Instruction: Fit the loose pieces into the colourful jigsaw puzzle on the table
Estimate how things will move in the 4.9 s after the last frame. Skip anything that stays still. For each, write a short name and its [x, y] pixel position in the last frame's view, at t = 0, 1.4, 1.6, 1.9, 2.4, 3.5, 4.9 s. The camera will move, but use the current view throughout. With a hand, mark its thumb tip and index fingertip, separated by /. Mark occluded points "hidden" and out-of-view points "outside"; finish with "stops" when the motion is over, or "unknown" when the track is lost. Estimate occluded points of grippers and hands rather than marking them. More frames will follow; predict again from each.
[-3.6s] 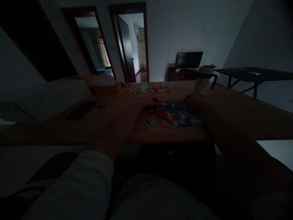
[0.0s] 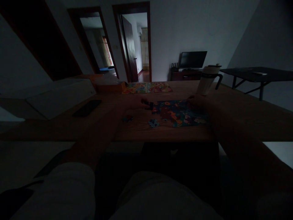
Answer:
dark navy jigsaw piece: [151, 106] [140, 107] [140, 107] [140, 107] [143, 107] [143, 106] [154, 103]
left hand: [149, 107]/[148, 106] [148, 104]/[144, 103] [146, 102]/[143, 103] [144, 103]/[144, 101] [144, 111]/[138, 110] [144, 108]/[147, 100] [154, 106]/[156, 104]

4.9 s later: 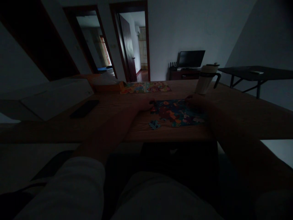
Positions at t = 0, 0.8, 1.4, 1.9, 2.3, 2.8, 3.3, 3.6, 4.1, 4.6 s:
teal patterned jigsaw piece: hidden hidden [146, 98] [142, 94] [156, 104] [156, 111] [166, 114] [165, 116] [165, 120] [165, 122]
left hand: [153, 105]/[155, 104] [152, 104]/[154, 102] [148, 102]/[148, 96] [142, 94]/[143, 90] [154, 105]/[153, 103] [154, 111]/[156, 107] [166, 119]/[168, 113] [165, 121]/[169, 117] [170, 129]/[174, 121] [168, 127]/[173, 127]

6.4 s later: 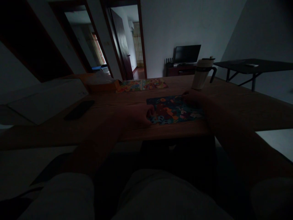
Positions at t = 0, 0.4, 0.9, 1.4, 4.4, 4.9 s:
left hand: [150, 124]/[152, 115] [150, 125]/[153, 115] [155, 125]/[156, 116] [154, 126]/[155, 117] [153, 105]/[154, 104] [158, 105]/[152, 107]

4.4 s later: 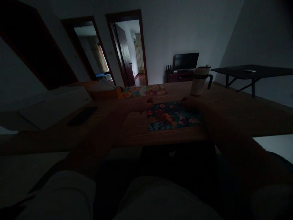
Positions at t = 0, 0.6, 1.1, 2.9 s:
left hand: [153, 111]/[154, 109] [158, 111]/[152, 113] [155, 111]/[155, 111] [154, 123]/[152, 119]

